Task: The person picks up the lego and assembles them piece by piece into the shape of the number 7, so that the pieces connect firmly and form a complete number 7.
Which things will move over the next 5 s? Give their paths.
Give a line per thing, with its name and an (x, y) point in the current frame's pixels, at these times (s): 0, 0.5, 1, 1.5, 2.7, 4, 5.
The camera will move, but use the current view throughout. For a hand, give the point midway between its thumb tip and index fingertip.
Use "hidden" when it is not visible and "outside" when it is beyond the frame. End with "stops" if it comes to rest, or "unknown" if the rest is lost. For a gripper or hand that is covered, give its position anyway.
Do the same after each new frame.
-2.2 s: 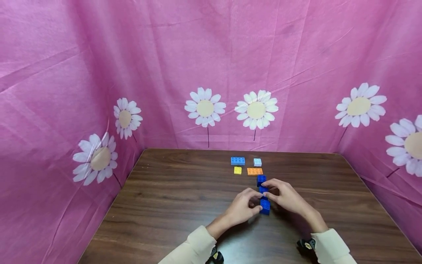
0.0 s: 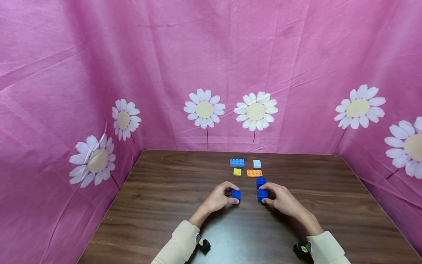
dark blue square lego brick: (262, 195) (262, 195) (258, 191) (255, 189) (244, 184) (235, 187) (236, 188)
right hand: (266, 197) (265, 196) (261, 192) (258, 191) (246, 186) (238, 190) (238, 192)

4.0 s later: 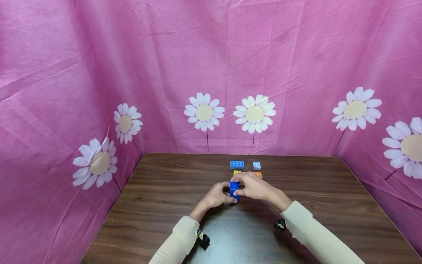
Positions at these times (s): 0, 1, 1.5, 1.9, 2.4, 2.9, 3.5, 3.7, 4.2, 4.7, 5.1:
left hand: (241, 198) (241, 198) (241, 198) (241, 198) (241, 198) (241, 198) (239, 191) stops
right hand: (237, 191) (238, 193) (238, 193) (238, 193) (239, 193) (239, 193) (239, 193) (238, 192) (239, 192) (258, 180) (262, 178)

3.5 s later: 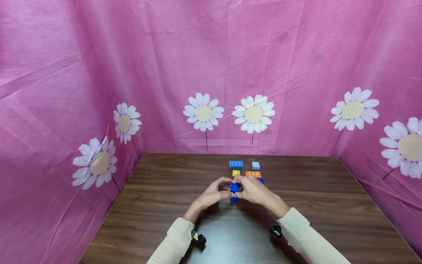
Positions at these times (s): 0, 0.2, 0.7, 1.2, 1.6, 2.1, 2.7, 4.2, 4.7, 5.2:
dark blue square lego brick: (261, 181) (261, 181) (261, 181) (261, 181) (261, 181) (259, 184) (258, 185) (258, 184) (256, 181) (251, 179)
right hand: (238, 192) (237, 192) (238, 191) (257, 180) (261, 178) (263, 185) (263, 185) (262, 183) (260, 180) (254, 179)

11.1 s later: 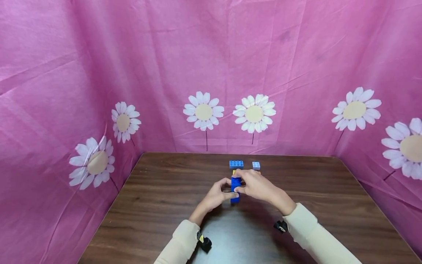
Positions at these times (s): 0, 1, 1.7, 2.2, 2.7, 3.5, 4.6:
dark blue square lego brick: (235, 200) (236, 200) (236, 200) (238, 201) (242, 200) (247, 201) (251, 200)
dark blue square lego brick: (235, 192) (236, 192) (236, 193) (239, 195) (243, 194) (248, 195) (252, 194)
dark blue square lego brick: (235, 183) (236, 183) (236, 183) (239, 183) (244, 183) (249, 184) (253, 186)
orange rectangular lego brick: hidden (254, 175) (253, 175) (253, 175) (254, 172) (250, 167) (249, 179)
left hand: (242, 193) (243, 189) (243, 185) (245, 185) (250, 185) (255, 184) (260, 184)
right hand: (238, 187) (263, 171) (260, 178) (260, 177) (262, 175) (258, 170) (257, 181)

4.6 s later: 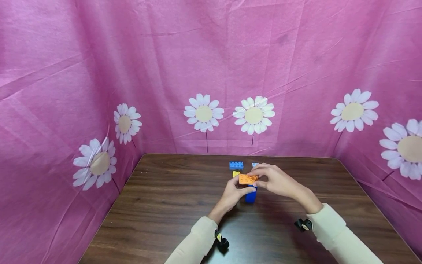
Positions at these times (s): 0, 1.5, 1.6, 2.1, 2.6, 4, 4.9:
dark blue square lego brick: (251, 200) (250, 200) (250, 200) (250, 200) (251, 200) (268, 195) hidden
dark blue square lego brick: (251, 194) (251, 194) (251, 194) (251, 194) (252, 194) (270, 189) hidden
dark blue square lego brick: (253, 186) (253, 187) (253, 187) (253, 187) (253, 187) (271, 184) (274, 184)
orange rectangular lego brick: (249, 179) (247, 179) (247, 179) (248, 179) (248, 179) (269, 175) (270, 175)
left hand: (259, 184) (259, 184) (259, 184) (259, 184) (259, 184) (236, 178) (231, 166)
right hand: (256, 181) (256, 182) (256, 183) (258, 183) (258, 183) (278, 179) (245, 187)

